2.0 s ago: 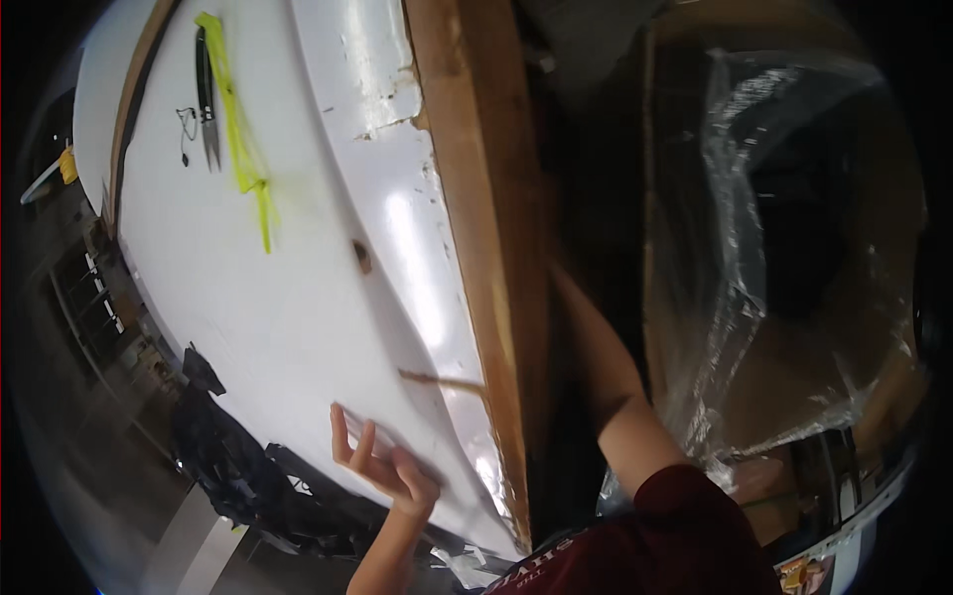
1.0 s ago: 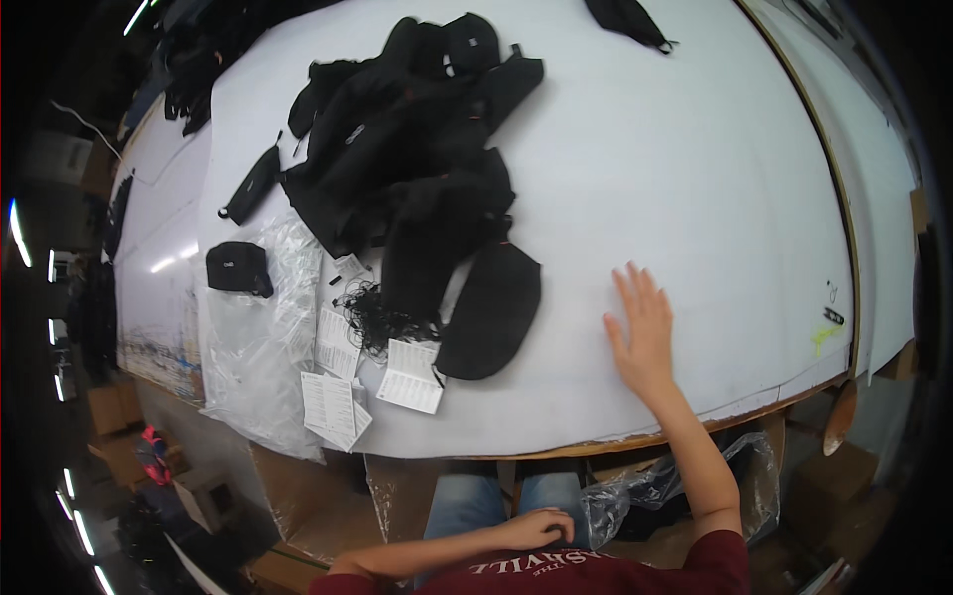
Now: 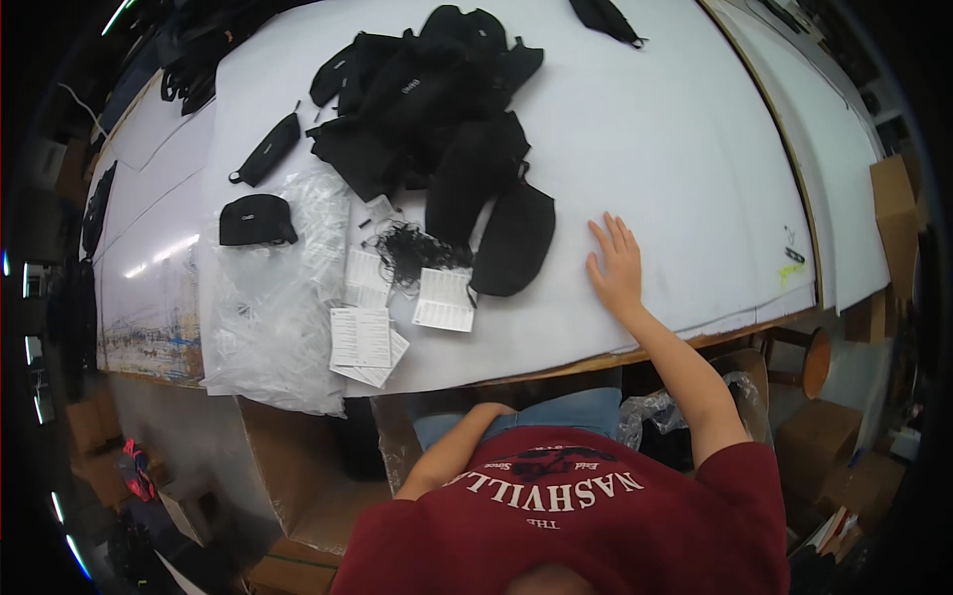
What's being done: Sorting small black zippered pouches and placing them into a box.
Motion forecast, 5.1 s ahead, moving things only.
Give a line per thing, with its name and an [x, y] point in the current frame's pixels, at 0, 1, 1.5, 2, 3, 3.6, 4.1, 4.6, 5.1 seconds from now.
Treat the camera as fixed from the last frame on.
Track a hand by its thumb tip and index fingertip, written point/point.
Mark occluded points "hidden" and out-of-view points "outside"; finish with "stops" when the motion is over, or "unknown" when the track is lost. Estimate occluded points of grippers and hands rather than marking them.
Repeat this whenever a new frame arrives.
bunch of black pouches: hidden [699, 417] [699, 417] [691, 408] [802, 361] [490, 161] stops
black zippered pouch: hidden hidden hidden hidden [757, 389] [501, 217] [538, 225] stops
black and white folded hang tag: [360, 338] [360, 338] [360, 338] [360, 338] [360, 338] [360, 338] [360, 338] [368, 327] [322, 324]
left hand: [521, 414]/[509, 415] [468, 388]/[447, 384] [438, 402]/[426, 393] [469, 408]/[463, 403] [515, 395]/[507, 400] [529, 387]/[520, 389] [494, 391]/[487, 393] [365, 338]/[334, 325] [324, 337]/[303, 321]
right hand: [594, 254]/[592, 224] [667, 437]/[644, 439] [686, 405]/[720, 385] [666, 404]/[679, 397] [785, 398]/[809, 380] [503, 184]/[535, 111] [511, 218]/[513, 200] [399, 242]/[403, 238] [392, 250]/[397, 238]

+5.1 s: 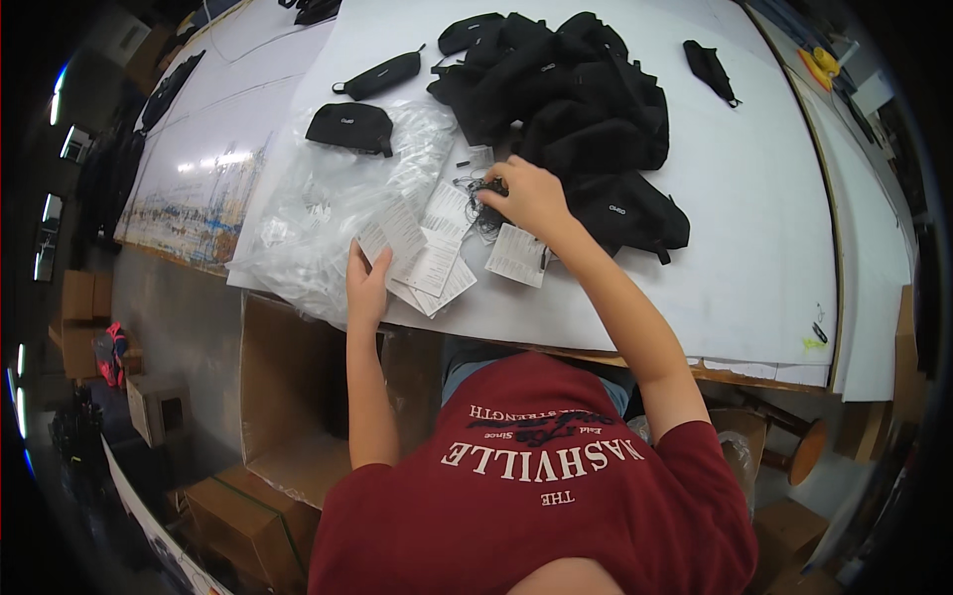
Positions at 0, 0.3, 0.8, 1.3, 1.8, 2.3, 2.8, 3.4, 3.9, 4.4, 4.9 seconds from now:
black zippered pouch: [625, 213] [625, 213] [625, 213] [625, 213] [625, 213] [625, 213] [625, 213] [625, 213] [618, 212] [606, 263] [584, 279]
black and white folded hang tag: [392, 238] [372, 253] [453, 283] [536, 335] [565, 355] [563, 350] [560, 347] [564, 377] [644, 339] [626, 349] [605, 360]
black tag string: hidden [485, 197] [627, 284] [646, 314] [641, 326] [577, 326] [568, 324] [573, 354] [666, 345] [637, 343] [601, 340]
left hand: [389, 251]/[370, 231] [376, 255]/[370, 241] [441, 277]/[424, 261] [528, 333]/[528, 307] [559, 345]/[557, 321] [561, 344]/[564, 317] [555, 340]/[560, 316] [568, 343]/[568, 343] [648, 253]/[663, 244] [586, 326]/[589, 314] [546, 347]/[550, 334]
right hand: [487, 193]/[495, 184] [493, 183]/[499, 182] [637, 272]/[638, 274] [651, 331]/[653, 323] [649, 335]/[653, 333] [579, 331]/[585, 326] [571, 334]/[578, 328] [580, 355]/[573, 352] [670, 347]/[661, 350] [606, 328]/[608, 320] [563, 352]/[564, 343]

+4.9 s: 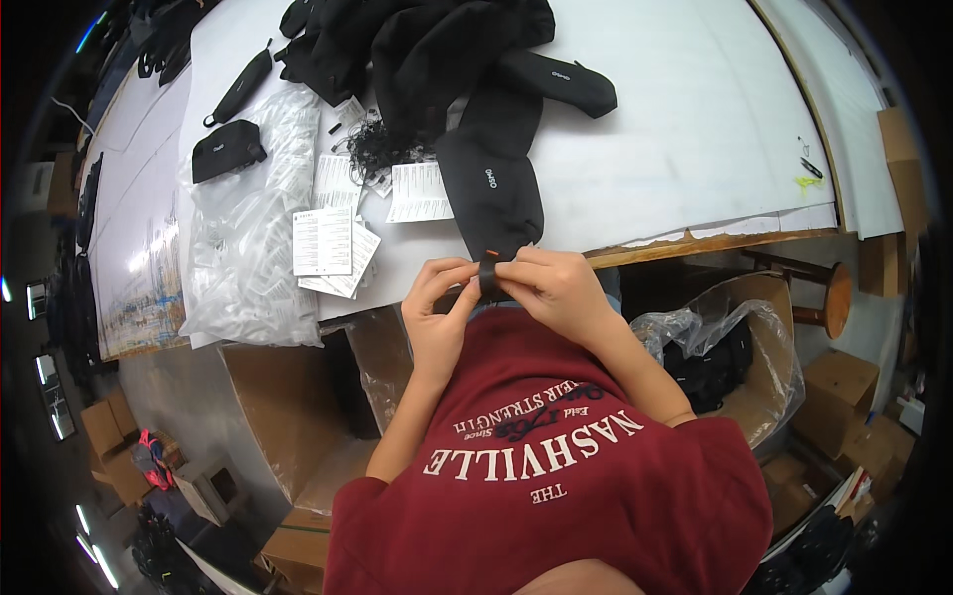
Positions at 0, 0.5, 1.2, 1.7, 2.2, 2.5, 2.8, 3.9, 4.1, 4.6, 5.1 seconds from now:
black zippered pouch: [491, 187] [489, 187] [496, 188] [498, 189] [496, 191] [496, 190] [501, 192] [519, 218] [512, 244] [486, 236] [449, 263]
black and white folded hang tag: [545, 276] [509, 307] [544, 290] [538, 286] [532, 264] [532, 262] [552, 257] hidden hidden [561, 272] [568, 241]
black tag string: [533, 251] [468, 268] [528, 265] [524, 272] [525, 276] [539, 280] [540, 281] hidden hidden hidden [514, 235]
left hand: [480, 282]/[478, 267] [419, 281]/[421, 274] [514, 278]/[523, 284] [517, 283]/[517, 293] [522, 284]/[519, 294] [536, 291]/[529, 299] [540, 297]/[539, 305] [509, 250]/[516, 221] [495, 266]/[503, 242] [472, 274]/[462, 259] [429, 282]/[417, 277]
right hand: [503, 281]/[498, 270] [558, 269]/[568, 253] [556, 264]/[568, 259] [535, 265]/[533, 273] [528, 274]/[540, 280] [540, 279]/[555, 288] [538, 285]/[553, 297] [564, 220]/[548, 200] [551, 245]/[537, 229] [550, 305]/[536, 230] [571, 263]/[562, 250]

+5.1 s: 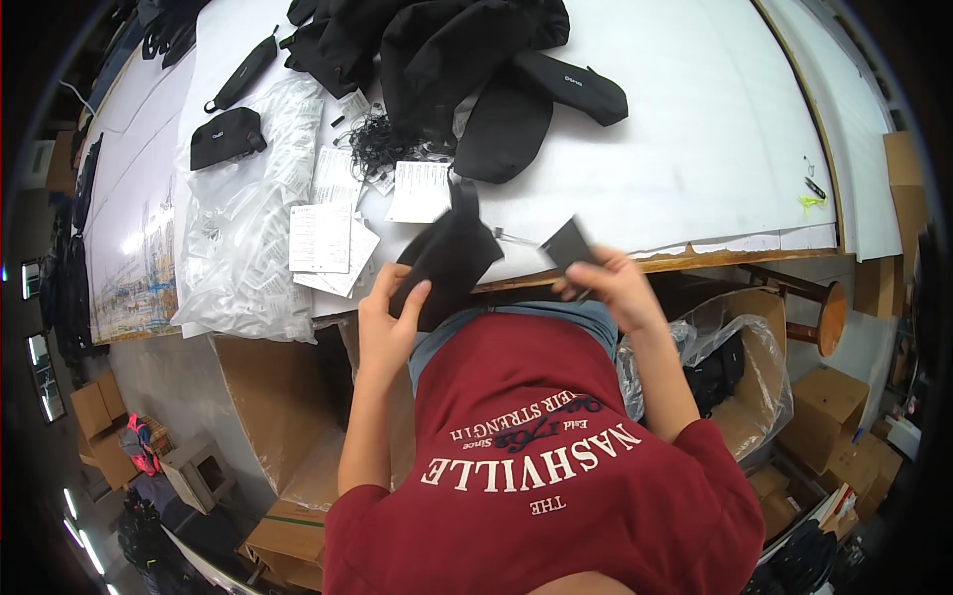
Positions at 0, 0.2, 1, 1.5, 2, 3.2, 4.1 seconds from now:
black zippered pouch: [447, 265] [476, 297] [494, 297] [493, 289] [509, 294] [446, 197] [474, 228]
black and white folded hang tag: [569, 248] [649, 199] [581, 193] [597, 179] hidden hidden hidden
black tag string: [515, 239] [581, 242] [584, 243] [586, 244] hidden hidden hidden
left hand: [426, 284]/[414, 278] [454, 321]/[446, 306] [473, 325]/[462, 310] [468, 315]/[459, 300] [495, 314]/[493, 297] [442, 242]/[443, 197] [484, 240]/[479, 216]
right hand: [572, 271]/[563, 258] [656, 198]/[649, 196] [596, 177]/[573, 201] [602, 170]/[597, 192] [541, 324]/[558, 308] [513, 256]/[519, 235] [542, 193]/[544, 181]

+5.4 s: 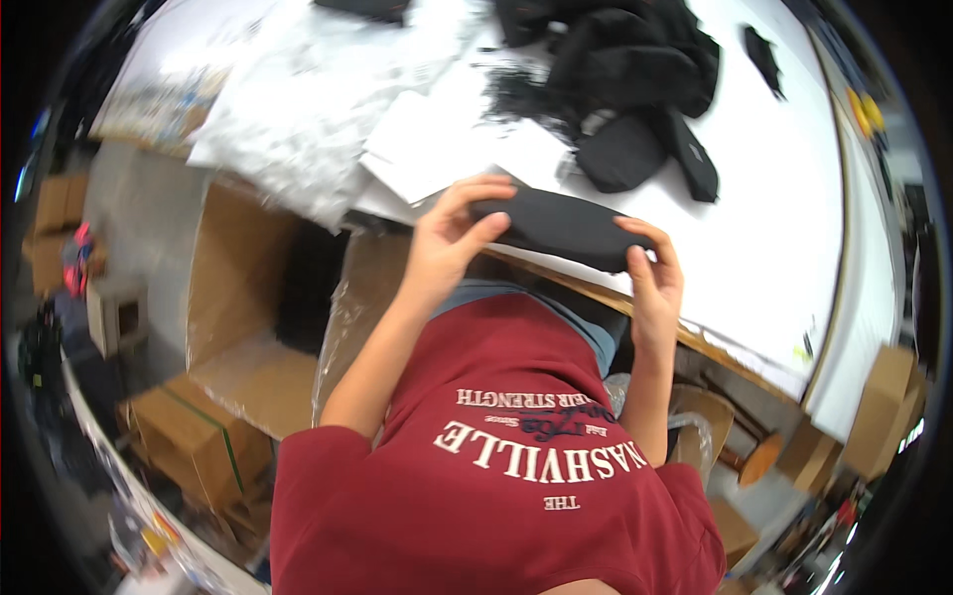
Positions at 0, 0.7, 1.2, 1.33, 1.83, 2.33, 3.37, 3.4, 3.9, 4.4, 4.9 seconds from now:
black zippered pouch: [563, 228] [601, 223] [636, 279] [627, 283] [607, 267] [581, 264] [783, 226] [789, 220] [765, 218] stops
left hand: [506, 222]/[509, 195] [575, 220]/[548, 167] [600, 259]/[622, 226] [603, 261]/[614, 231] [602, 233]/[604, 210] [555, 228]/[542, 229] [646, 286]/[677, 318] [711, 391]/[729, 417] [484, 132]/[461, 85] [405, 145]/[375, 110] [406, 149]/[370, 121]
right hand: [628, 248]/[627, 227] [627, 283]/[635, 274] [637, 254]/[648, 231] [633, 249]/[642, 236] [636, 229]/[635, 235] [612, 257]/[621, 242] [779, 262]/[782, 260] [792, 256]/[795, 256] [674, 214]/[675, 204] [515, 111]/[519, 104] [619, 122]/[625, 141]

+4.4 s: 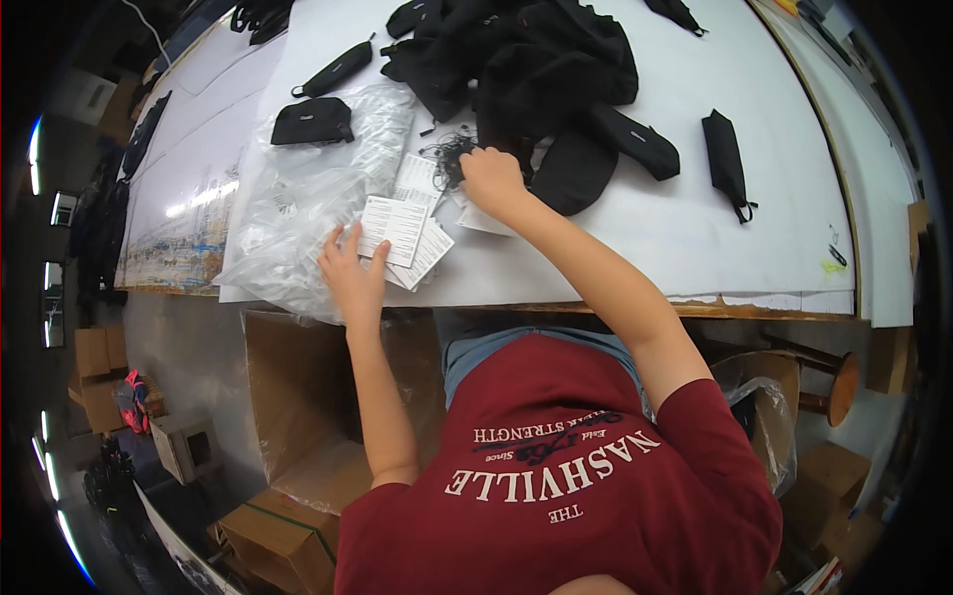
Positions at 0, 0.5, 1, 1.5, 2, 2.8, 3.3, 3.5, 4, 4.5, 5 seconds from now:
black zippered pouch: hidden hidden [528, 107] [528, 107] [528, 107] [528, 107] [528, 107] [528, 107] [528, 107] [540, 99] [584, 182]
black and white folded hang tag: [392, 231] [390, 235] [364, 224] [492, 244] [505, 267] [544, 282] [548, 290] [559, 332] [566, 326] [584, 285] [611, 264]
black tag string: hidden [517, 165] [623, 239] [606, 224] [573, 264] [581, 287] [582, 258] [573, 292] [593, 281] [608, 246] hidden
left hand: [388, 246]/[353, 226] [390, 248]/[353, 236] [357, 228]/[348, 236] [504, 245]/[496, 223] [497, 250]/[508, 235] [542, 285]/[536, 246] [545, 298]/[558, 266] [551, 300]/[565, 296] [586, 283]/[587, 277] [526, 153]/[514, 147] [571, 266]/[575, 257]
right hand: [466, 178]/[467, 171] [534, 155]/[551, 167] [644, 237]/[652, 233] [607, 232]/[615, 228] [576, 261]/[578, 259] [591, 282]/[594, 276] [585, 263]/[589, 252] [580, 292]/[577, 291] [597, 284]/[592, 289] [612, 272]/[604, 273] [585, 281]/[583, 267]

